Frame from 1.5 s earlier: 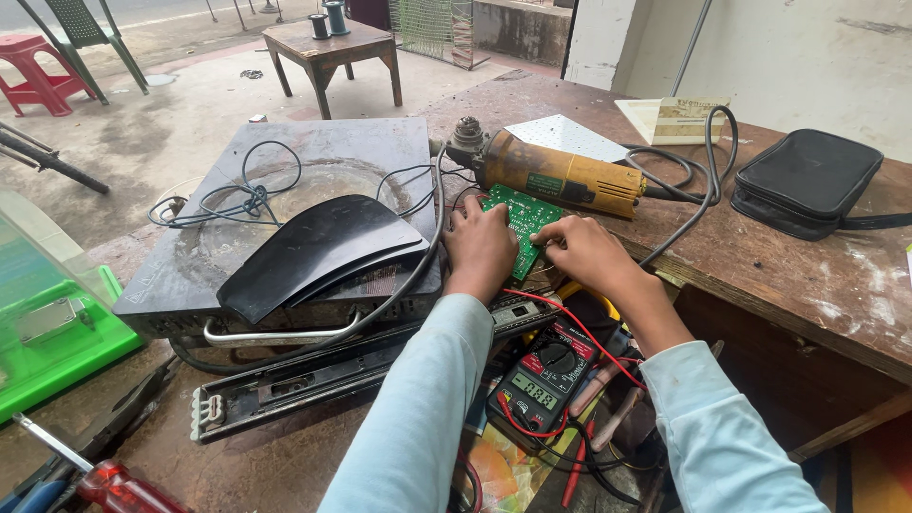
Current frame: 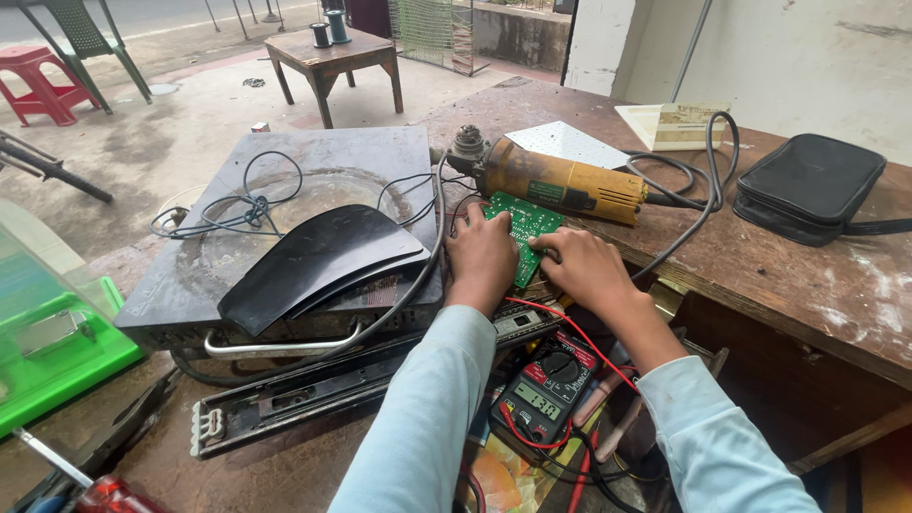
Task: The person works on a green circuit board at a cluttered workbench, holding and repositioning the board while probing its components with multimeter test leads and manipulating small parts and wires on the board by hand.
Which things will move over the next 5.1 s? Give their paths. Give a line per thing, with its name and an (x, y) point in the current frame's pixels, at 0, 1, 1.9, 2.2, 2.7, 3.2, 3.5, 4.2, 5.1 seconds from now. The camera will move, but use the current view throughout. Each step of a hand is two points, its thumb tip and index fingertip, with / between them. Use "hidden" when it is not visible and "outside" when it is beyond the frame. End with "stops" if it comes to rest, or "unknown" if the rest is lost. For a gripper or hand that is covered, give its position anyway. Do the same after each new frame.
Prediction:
green circuit board: (524, 232) (519, 230) (529, 237) (536, 241) (535, 246) stops
left hand: (506, 237)/(504, 230) (504, 239)/(504, 229) (512, 243)/(513, 235) (519, 244)/(525, 238) (516, 248)/(522, 244) (515, 246)/(522, 242) (516, 246)/(522, 243) (534, 244)/(521, 242) (527, 249)/(516, 243)
right hand: (547, 258)/(533, 244) (543, 264)/(528, 237) (562, 247)/(539, 235) (556, 238)/(548, 235) (552, 248)/(550, 242) (553, 251)/(548, 245) (566, 256)/(544, 245) (573, 251)/(548, 241) (569, 255)/(553, 240)

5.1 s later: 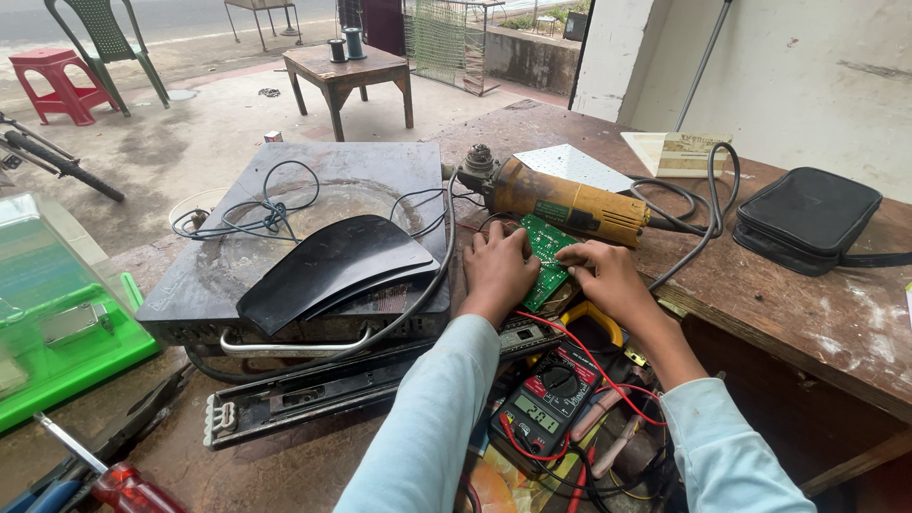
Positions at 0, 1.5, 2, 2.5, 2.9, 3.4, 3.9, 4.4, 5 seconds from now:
red test lead wire: (579, 343) (580, 351) (582, 360) stops
thin black test lead wire: hidden (627, 378) (600, 323) (592, 307) (585, 308) (585, 298) stops
left hand: (533, 261)/(523, 255) (530, 257)/(522, 252) (536, 239)/(532, 241) (527, 219)/(530, 222) (534, 231)/(534, 229) (527, 219)/(532, 221) (528, 226)/(527, 207) (520, 210)/(511, 193) (531, 212)/(544, 214)
right hand: (573, 269)/(558, 254) (573, 277)/(563, 252) (572, 273)/(576, 264) (566, 248)/(561, 245) (544, 258)/(540, 258) (654, 261)/(650, 250) (746, 301)/(765, 299) (753, 282)/(758, 283) (656, 224)/(646, 233)

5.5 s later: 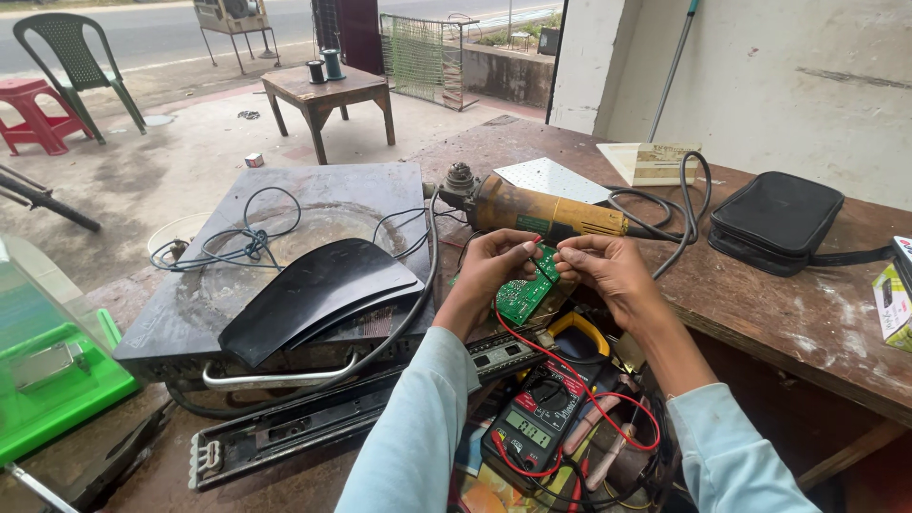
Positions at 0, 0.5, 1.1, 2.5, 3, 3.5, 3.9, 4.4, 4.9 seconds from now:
thin black test lead wire: (591, 356) (612, 342) (615, 344) (606, 310) (600, 318) (590, 314) (588, 312) stops
black test probe pen: (660, 422) (660, 422) (660, 422) (660, 422) (660, 422) (660, 422) (660, 422) (655, 380) (656, 382)
left hand: (533, 244)/(539, 237) (540, 252)/(548, 246) (542, 251)/(550, 245) (536, 240)/(538, 236) (532, 233)/(535, 232) (513, 227)/(514, 224) (514, 226)/(515, 224) (510, 232)/(513, 232) (513, 229)/(518, 232)
right hand: (565, 249)/(558, 246) (564, 247)/(558, 242) (564, 248)/(554, 247) (740, 281)/(745, 275) (630, 287)/(622, 280) outside (650, 379)/(655, 389) (667, 397)/(678, 411) (640, 416)/(658, 403)

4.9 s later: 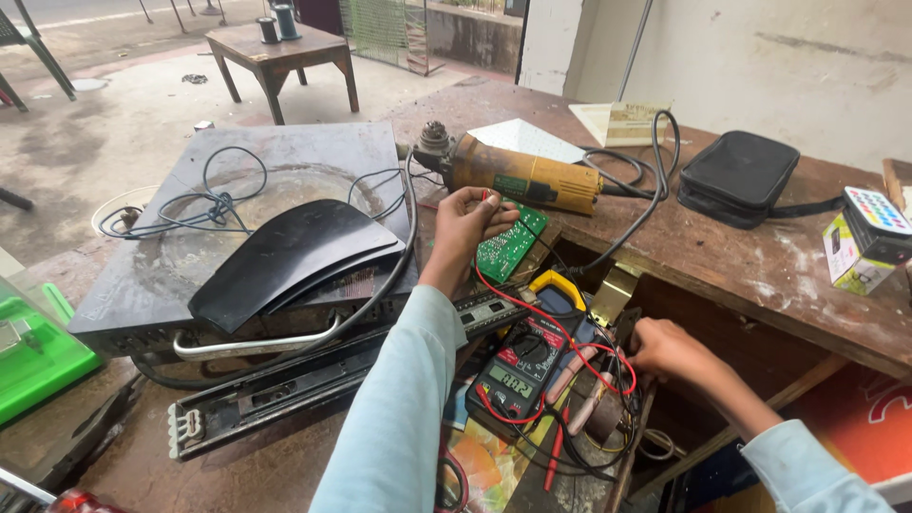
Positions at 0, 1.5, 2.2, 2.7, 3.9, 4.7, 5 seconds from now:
thin black test lead wire: (564, 268) (587, 276) (573, 258) (582, 267) (578, 266) (577, 268) (546, 264)
black test probe pen: (630, 331) (532, 194) (531, 194) (567, 169) (557, 196) (539, 199) (496, 163)
left hand: (497, 188)/(502, 191) (528, 211)/(532, 204) (497, 186)/(500, 186) (511, 193)/(517, 195) (518, 196)/(524, 195) (519, 203)/(522, 200) (500, 191)/(501, 190)
right hand: (615, 361)/(632, 349) (532, 199)/(531, 192) (549, 203)/(544, 194) (567, 188)/(554, 181) (577, 203)/(566, 188) (560, 200)/(604, 140) (518, 224)/(513, 221)

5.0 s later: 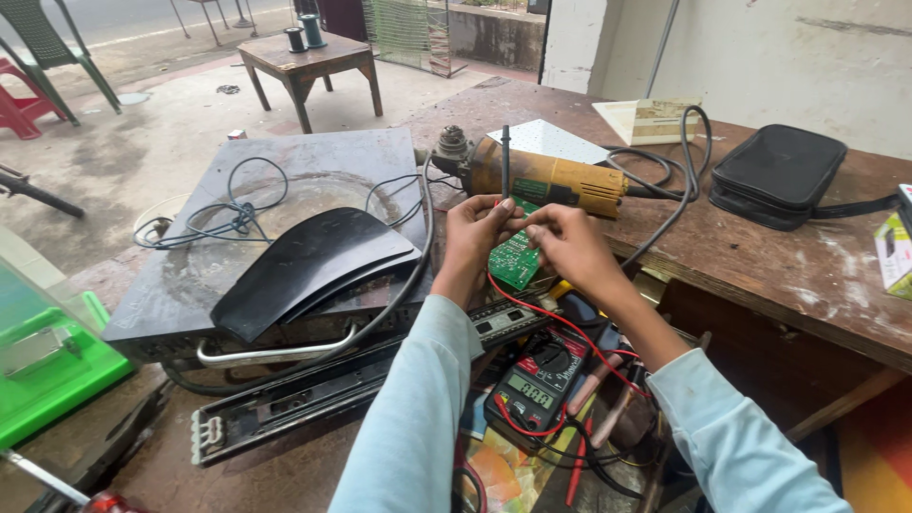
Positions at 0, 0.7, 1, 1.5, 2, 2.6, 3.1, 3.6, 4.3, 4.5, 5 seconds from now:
black test probe pen: (506, 168) (480, 180) (482, 182) (490, 182) (492, 185) (496, 186) (501, 189) (518, 216) (493, 199) stops
left hand: (511, 197)/(512, 195) (515, 200)/(524, 197) (516, 200)/(529, 198) (521, 198)/(534, 195) (519, 197)/(532, 194) (529, 204)/(544, 200) (536, 210)/(547, 205) (536, 234)/(546, 217) (502, 189)/(513, 205) (493, 183)/(498, 214) (498, 187)/(500, 213)
right hand: (529, 230)/(524, 227) (542, 217)/(539, 221) (550, 213)/(546, 218) (557, 207)/(551, 209) (559, 205)/(552, 213) (559, 208)/(552, 213) (553, 211)/(544, 217) (551, 222)/(547, 237) (547, 215)/(538, 212) stops

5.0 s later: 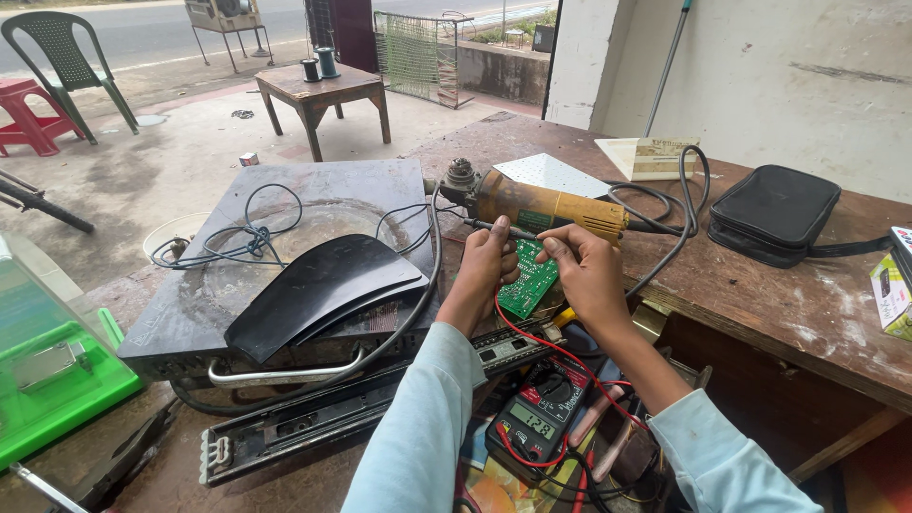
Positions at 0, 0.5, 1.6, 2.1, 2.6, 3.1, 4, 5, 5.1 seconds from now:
thin black test lead wire: hidden hidden hidden hidden hidden hidden (603, 348) (592, 330) (594, 331)
black test probe pen: (504, 229) (507, 229) (503, 228) (502, 228) (502, 226) (506, 225) (510, 232) (522, 241) (536, 253)
left hand: (504, 214)/(505, 239) (501, 213)/(507, 238) (494, 212)/(501, 236) (503, 213)/(519, 230) (502, 212)/(518, 227) (507, 213)/(522, 225) (513, 218)/(528, 232) (526, 223)/(533, 244) (537, 227)/(540, 246)
right hand: (546, 241)/(539, 239) (545, 235)/(534, 239) (544, 238)/(535, 238) (547, 244)/(539, 246) (542, 246)/(535, 251) (544, 248)/(536, 245) (537, 270)/(549, 263) (560, 287)/(558, 297) (563, 286)/(560, 298)

